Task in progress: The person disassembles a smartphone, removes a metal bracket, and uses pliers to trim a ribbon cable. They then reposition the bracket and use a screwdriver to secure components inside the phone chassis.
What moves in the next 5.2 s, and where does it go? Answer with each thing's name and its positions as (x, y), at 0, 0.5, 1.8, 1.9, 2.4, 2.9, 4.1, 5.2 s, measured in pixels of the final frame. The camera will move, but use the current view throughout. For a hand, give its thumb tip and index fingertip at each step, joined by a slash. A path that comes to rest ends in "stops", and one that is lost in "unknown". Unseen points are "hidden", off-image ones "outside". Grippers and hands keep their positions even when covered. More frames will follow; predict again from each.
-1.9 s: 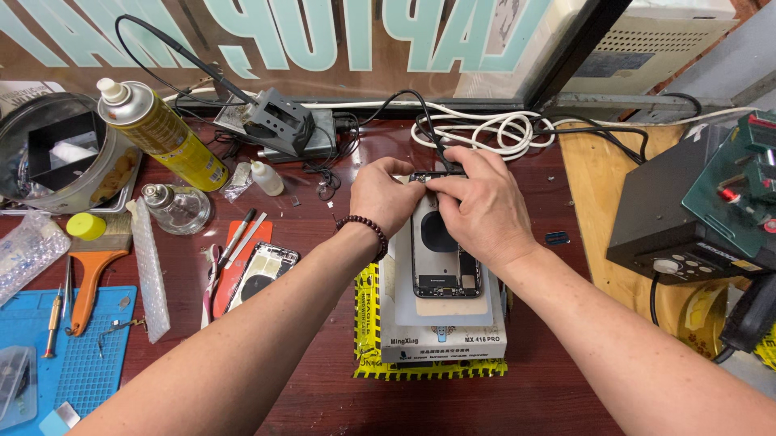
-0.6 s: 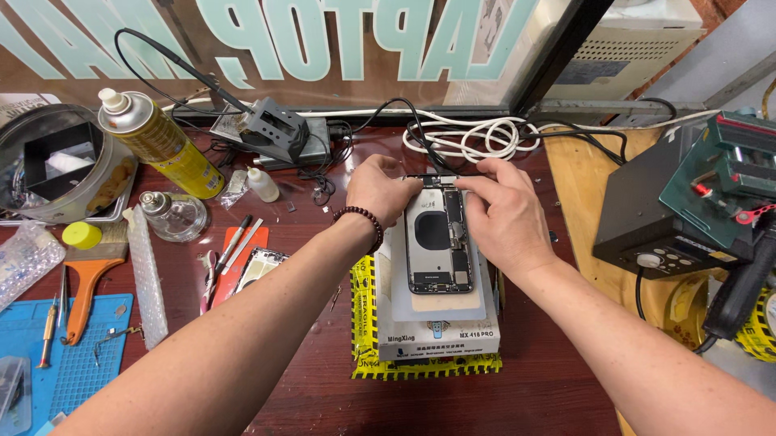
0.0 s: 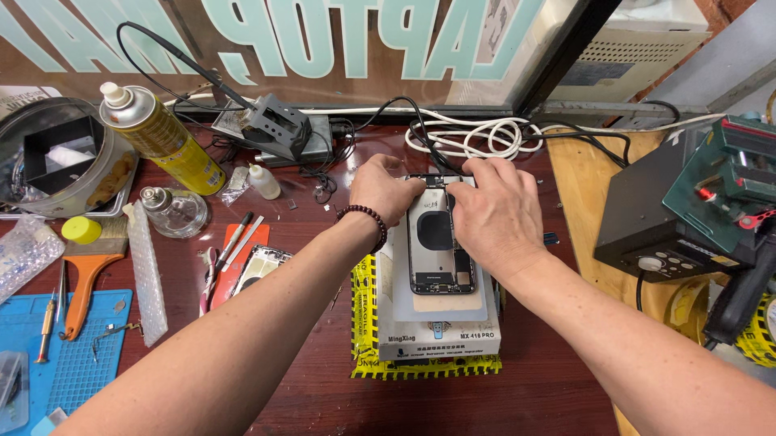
left hand: (422, 185)/(397, 165) (442, 173)/(436, 165) (453, 182)/(441, 175) (454, 182)/(443, 177) (455, 177)/(450, 174) (438, 174)/(449, 168) (436, 191)/(442, 175) (313, 169)/(309, 183)
right hand: (462, 205)/(452, 191) (476, 202)/(470, 187) (465, 205)/(458, 190) (465, 207)/(457, 193) (464, 206)/(455, 195) (464, 205)/(450, 194) (465, 202)/(464, 178) (507, 202)/(504, 207)

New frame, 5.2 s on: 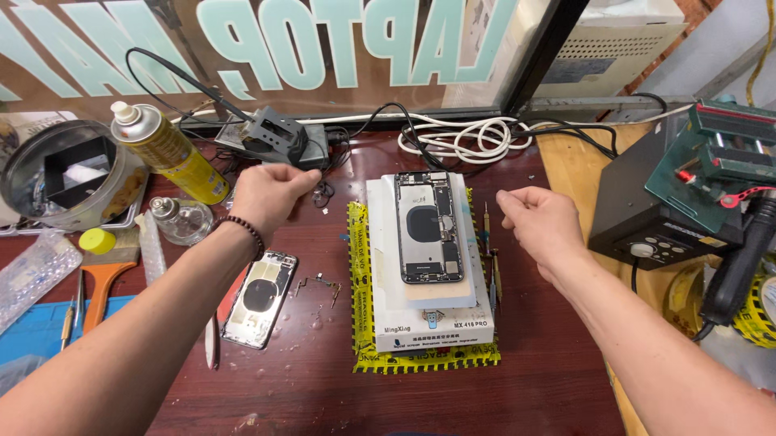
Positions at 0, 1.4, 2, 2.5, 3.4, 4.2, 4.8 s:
metal tweezers: (80, 298) (80, 298) (80, 298) (54, 297) (466, 250) (448, 179) (450, 179)
open smartphone chassis with logic board: (428, 228) (428, 228) (428, 228) (428, 228) (428, 228) (410, 229) (411, 230)
left hand: (312, 176)/(308, 191) (247, 252)/(253, 250) (210, 246)/(195, 244) (119, 291)/(100, 292) (439, 260)/(428, 236) (407, 183)/(397, 162) (410, 184)/(398, 165)
right hand: (501, 200)/(499, 205) (458, 175)/(454, 168) (493, 147)/(496, 134) (382, 163)/(377, 146) (439, 241)/(433, 243) (444, 190)/(435, 179) (443, 194)/(433, 184)

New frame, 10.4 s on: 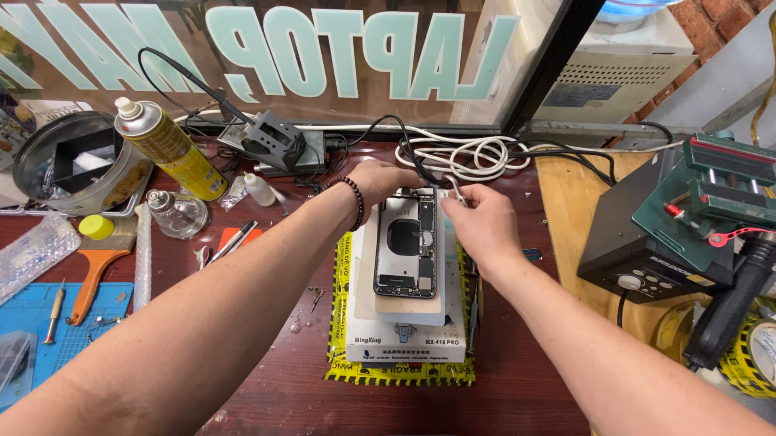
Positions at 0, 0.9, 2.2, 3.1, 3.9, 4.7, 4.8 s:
metal tweezers: (458, 194) (500, 221) (511, 242) (236, 250) (224, 261) (245, 244) (235, 248)
left hand: (420, 188)/(416, 185) (418, 192)/(410, 184) (333, 268)/(316, 260) (330, 257)/(334, 256) (239, 271)/(239, 270) (259, 249)/(255, 245) (240, 255)/(233, 250)
right hand: (447, 201)/(450, 198) (483, 203)/(481, 211) (500, 221)/(498, 217) (334, 225)/(337, 214) (355, 311)/(357, 308) (521, 226)/(518, 231) (546, 247)/(548, 250)

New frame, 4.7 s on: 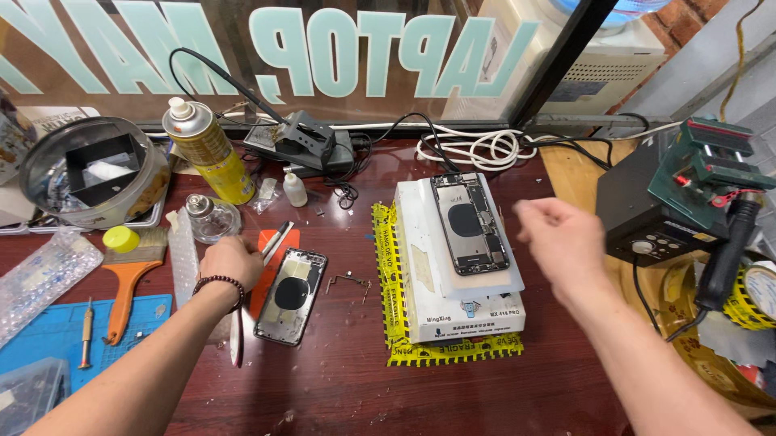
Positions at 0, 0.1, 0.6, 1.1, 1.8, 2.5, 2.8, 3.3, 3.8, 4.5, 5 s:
metal tweezers: (268, 246) (262, 249) (218, 270) stops
brass precision screwdriver: hidden hidden (498, 260) (491, 259) (482, 219) (503, 270) (497, 261) (557, 219) (532, 120) (467, 147) (528, 183)
left hand: (261, 256)/(254, 252) (241, 264)/(231, 260) (315, 231)/(315, 227) (355, 235)/(358, 234) (330, 233)/(334, 233) (356, 248)/(359, 248) (348, 257)/(353, 257) (367, 239)/(372, 241) (362, 183)/(365, 194) (381, 220)/(380, 229) (432, 258)/(419, 232)
right hand: (522, 211)/(518, 216) (538, 230)/(539, 233) (495, 270)/(504, 261) (472, 247)/(483, 248) (478, 211)/(484, 219) (498, 263)/(511, 262) (501, 272)/(507, 263) (548, 227)/(556, 221) (526, 125)/(535, 107) (463, 144)/(474, 118) (529, 165)/(530, 144)

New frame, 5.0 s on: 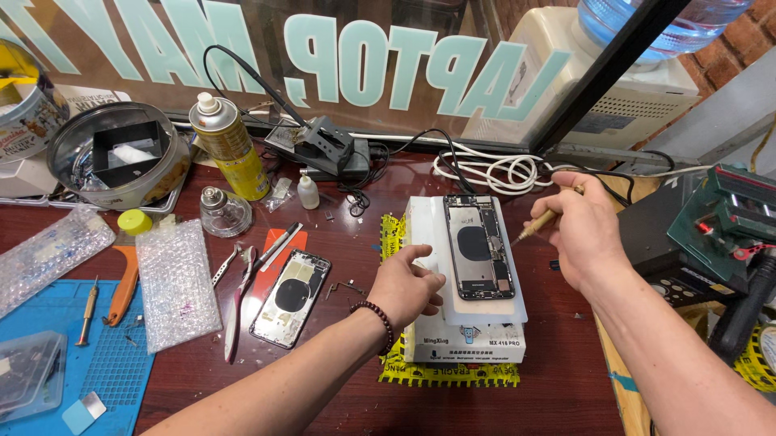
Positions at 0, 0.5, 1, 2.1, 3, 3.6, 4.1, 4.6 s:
brass precision screwdriver: (548, 216) (537, 285) (540, 290) (568, 289) (565, 245) (542, 224) (527, 219) (519, 214)
left hand: (441, 279)/(430, 250) (437, 284)/(434, 239) (424, 279)/(413, 253) (427, 262)/(421, 263) (381, 248)/(380, 235) (385, 241)/(375, 223) (381, 242)/(372, 225) (374, 244)/(366, 228)
right hand: (551, 197)/(553, 175) (511, 251)/(505, 239) (516, 258)/(514, 246) (575, 241)/(550, 253) (574, 231)/(568, 239) (539, 222)/(544, 219) (526, 213)/(530, 212) (517, 210)/(522, 208)

